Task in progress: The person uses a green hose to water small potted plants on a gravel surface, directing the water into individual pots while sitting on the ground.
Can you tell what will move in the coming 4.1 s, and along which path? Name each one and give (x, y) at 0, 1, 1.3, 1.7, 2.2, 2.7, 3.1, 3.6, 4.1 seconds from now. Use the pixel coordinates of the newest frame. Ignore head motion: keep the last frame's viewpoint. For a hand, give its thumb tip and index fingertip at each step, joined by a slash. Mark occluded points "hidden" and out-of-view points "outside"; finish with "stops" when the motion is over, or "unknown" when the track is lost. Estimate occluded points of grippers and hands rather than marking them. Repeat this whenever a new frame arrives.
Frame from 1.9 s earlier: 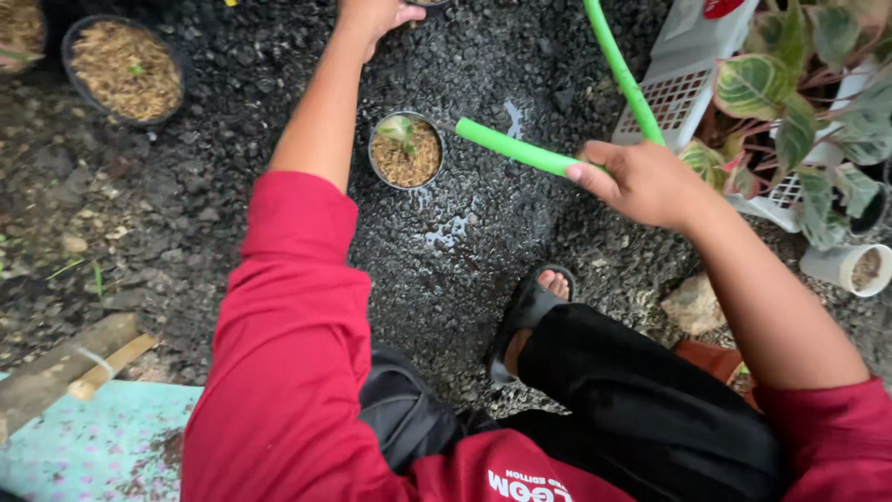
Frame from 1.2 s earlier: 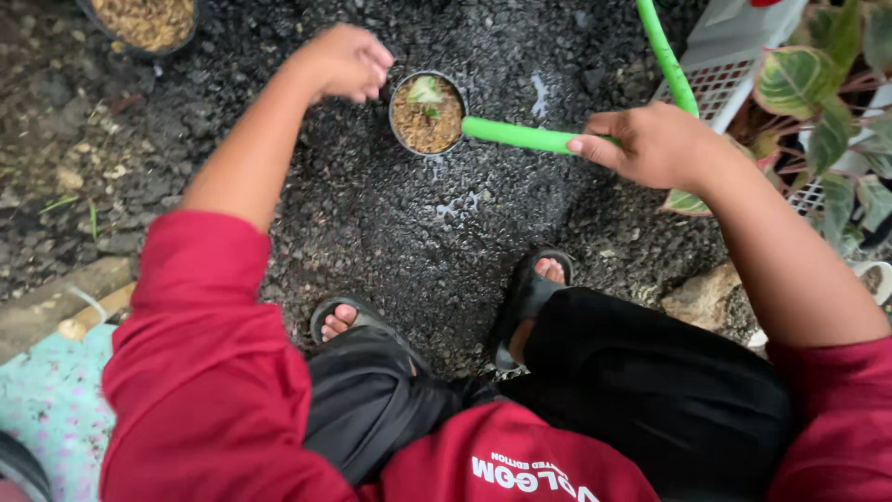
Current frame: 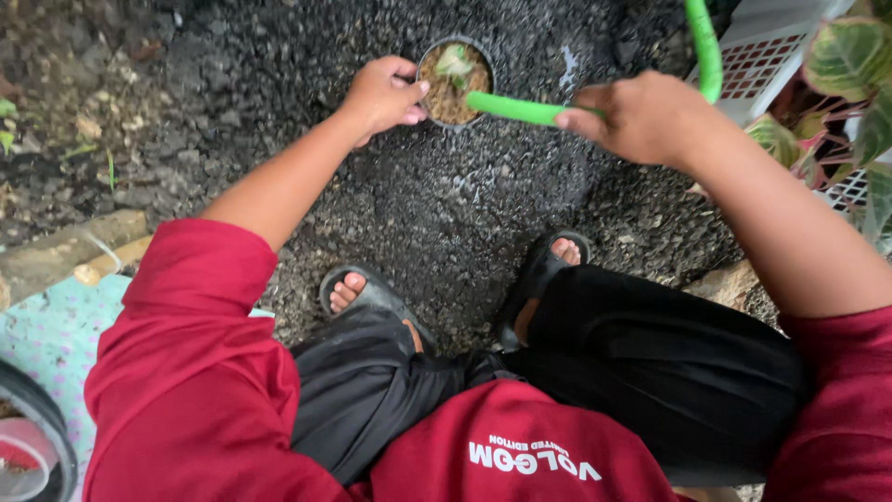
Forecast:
green garden hose: (564, 117) (562, 111) (555, 112) (559, 121) (567, 93) (561, 116) (552, 123) (549, 132) (562, 112)
left hand: (422, 92)/(415, 76) (424, 89)/(416, 90) (423, 91)/(417, 92) (423, 91)/(415, 84) (420, 89)/(417, 80) (420, 88)/(416, 82) (425, 102)/(417, 94) (429, 116)/(418, 105) (431, 112)/(422, 111)
right hand: (560, 124)/(583, 122) (557, 118)/(576, 109) (551, 120)/(572, 113) (549, 127)/(565, 112) (561, 100)/(582, 95) (559, 122)/(587, 123) (546, 131)/(563, 119) (546, 138)/(563, 132) (556, 121)/(580, 121)

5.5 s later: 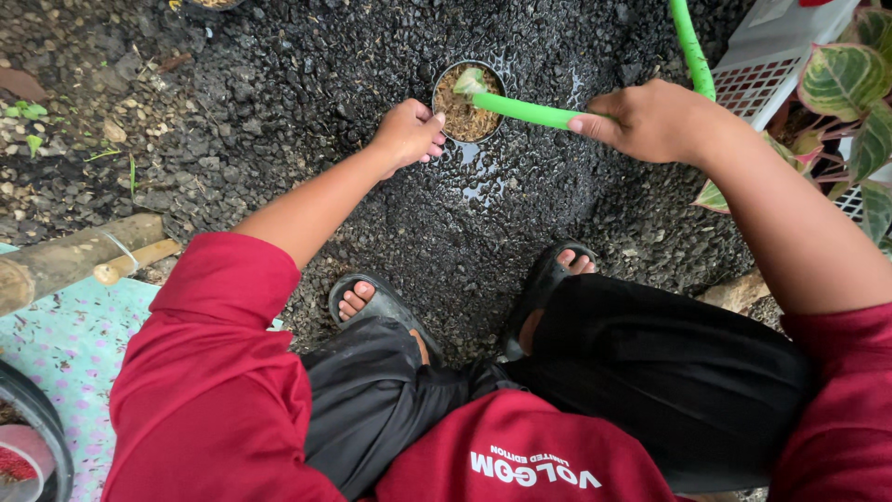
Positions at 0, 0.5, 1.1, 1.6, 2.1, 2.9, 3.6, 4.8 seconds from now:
green garden hose: (577, 121) (585, 124) (587, 126) (585, 127) (593, 124) (600, 134) (612, 172) (501, 223)
small pot with pale green seedling: (468, 102) (468, 102) (468, 102) (468, 102) (468, 102) (467, 99) outside (609, 4)
left hand: (442, 119)/(438, 124) (437, 106)/(436, 126) (438, 107)/(436, 125) (444, 122)/(438, 127) (441, 122)/(439, 129) (436, 119)/(436, 126) (567, 19)/(563, 36) (174, 280)/(176, 273)
right hand: (573, 130)/(597, 136) (585, 129)/(604, 134) (584, 130)/(604, 135) (581, 132)/(604, 140) (588, 127)/(607, 135) (592, 136)/(615, 163) (579, 164)/(598, 173) (238, 240)/(196, 212)

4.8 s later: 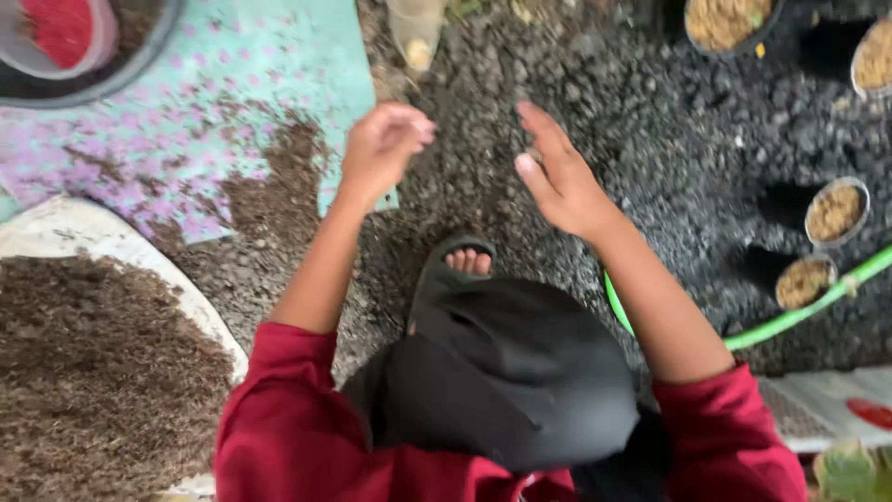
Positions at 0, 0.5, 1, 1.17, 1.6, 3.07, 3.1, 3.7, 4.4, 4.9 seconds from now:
green garden hose: (732, 343) (732, 343) (732, 343) (732, 343) (727, 328) outside outside outside outside outside
small pot with pink and green seedling: hidden hidden hidden (274, 79) (553, 181) (691, 224) (693, 225) (735, 238) stops
right hand: (528, 157)/(523, 109) (516, 145)/(515, 96) (588, 251)/(582, 211) (634, 298)/(633, 277) (629, 314)/(642, 303) (816, 374)/(801, 354) (818, 373)/(802, 353) (843, 378)/(826, 357) (810, 391)/(798, 373) (795, 365)/(778, 353)

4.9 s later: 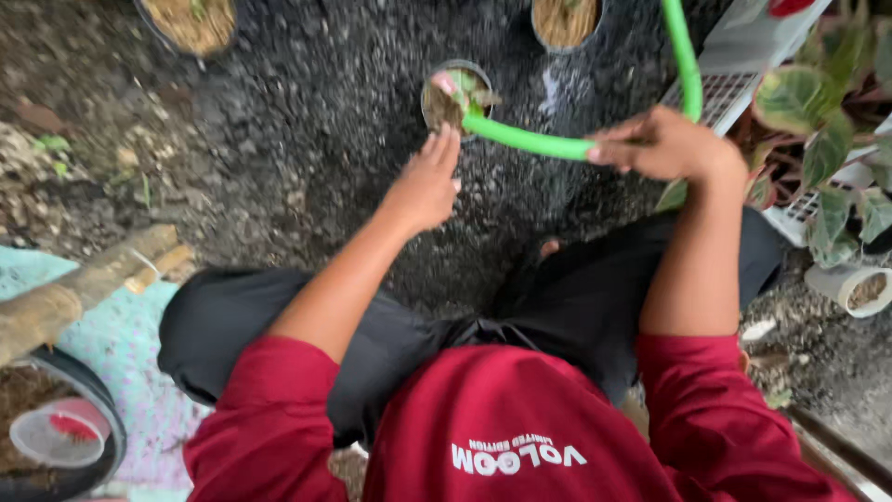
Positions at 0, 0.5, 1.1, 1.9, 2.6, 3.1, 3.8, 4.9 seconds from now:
green garden hose: (588, 151) (603, 145) (610, 142) (613, 140) (601, 145) (603, 144) (602, 146) (610, 127)
left hand: (456, 184)/(458, 135) (452, 182)/(444, 133) (453, 181)/(457, 123) (456, 181)/(460, 125) (459, 175)/(462, 121) (461, 172)/(461, 118) (461, 172)/(461, 117) (466, 178)/(467, 127)
right hand: (589, 157)/(584, 147) (606, 154)/(591, 144) (612, 148)/(601, 142) (612, 144)/(604, 141) (607, 147)/(600, 147) (604, 151)/(592, 147) (603, 151)/(593, 143) (609, 127)/(600, 127)

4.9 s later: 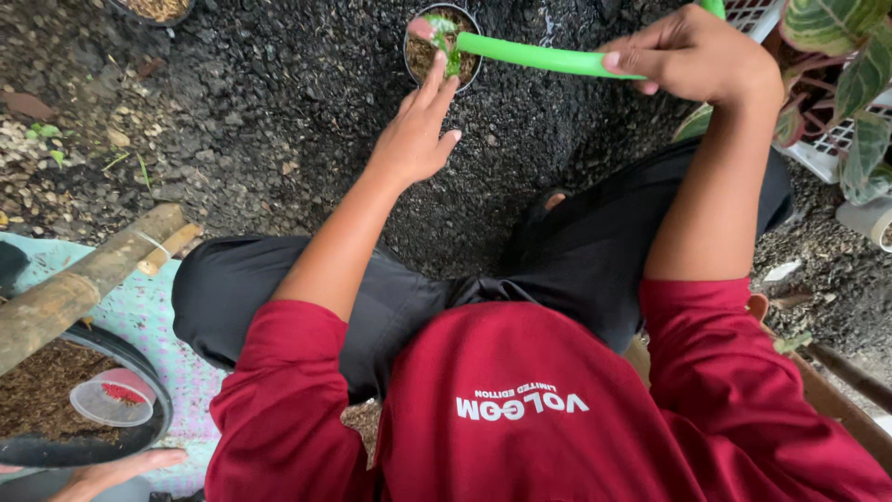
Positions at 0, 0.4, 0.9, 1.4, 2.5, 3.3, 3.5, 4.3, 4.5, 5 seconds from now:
green garden hose: (602, 64) (610, 51) (607, 59) (610, 49) (603, 41) (604, 41) (603, 51) (606, 60) (606, 57) (609, 37)
left hand: (457, 131)/(454, 74) (460, 130)/(459, 78) (455, 114)/(461, 69) (472, 120)/(478, 77) (470, 126)/(463, 64) (463, 118)/(456, 64) (459, 111)/(447, 56) (460, 109)/(453, 82) (458, 109)/(455, 85) (461, 110)/(459, 89)
right hand: (609, 62)/(600, 62) (616, 50)/(603, 51) (615, 58)/(602, 59) (619, 49)/(605, 52) (609, 41)/(598, 44) (608, 43)/(596, 44) (611, 50)/(597, 54) (613, 58)/(608, 73) (611, 55)/(607, 72) (612, 37)/(599, 36)

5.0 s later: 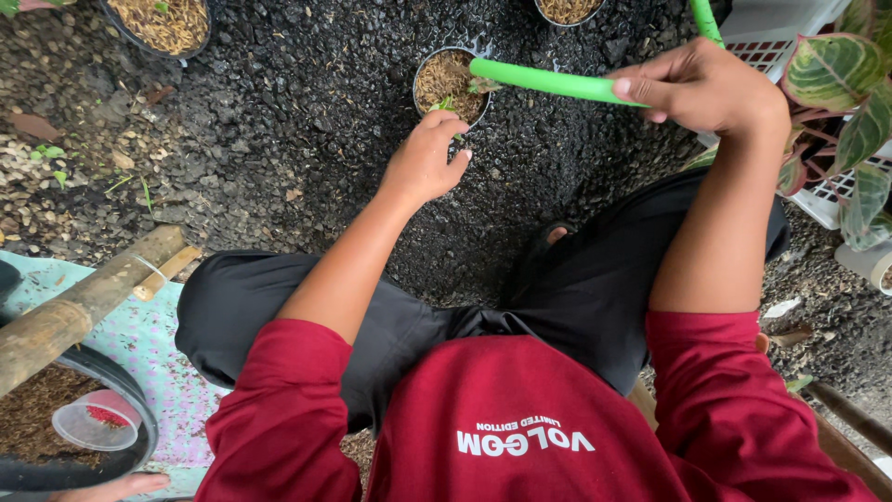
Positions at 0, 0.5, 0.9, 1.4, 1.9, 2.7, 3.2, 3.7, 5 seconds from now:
green garden hose: (616, 91) (645, 102) (637, 107) (617, 131) (635, 177) (594, 144) (583, 157) (584, 162) (584, 144)
left hand: (469, 152)/(467, 130) (486, 153)/(494, 118) (485, 149)/(490, 104) (472, 162)/(479, 110) (479, 166)/(476, 111) (460, 104)/(468, 91) (446, 94)/(445, 77) (468, 120)/(474, 101) (476, 170)/(484, 114)
right hand: (619, 92)/(607, 88) (649, 103)/(639, 103) (645, 106)/(633, 106) (623, 133)/(620, 123) (636, 186)/(652, 156) (595, 164)/(615, 147) (589, 169)/(595, 155) (594, 172)/(595, 160) (589, 147)/(600, 157)

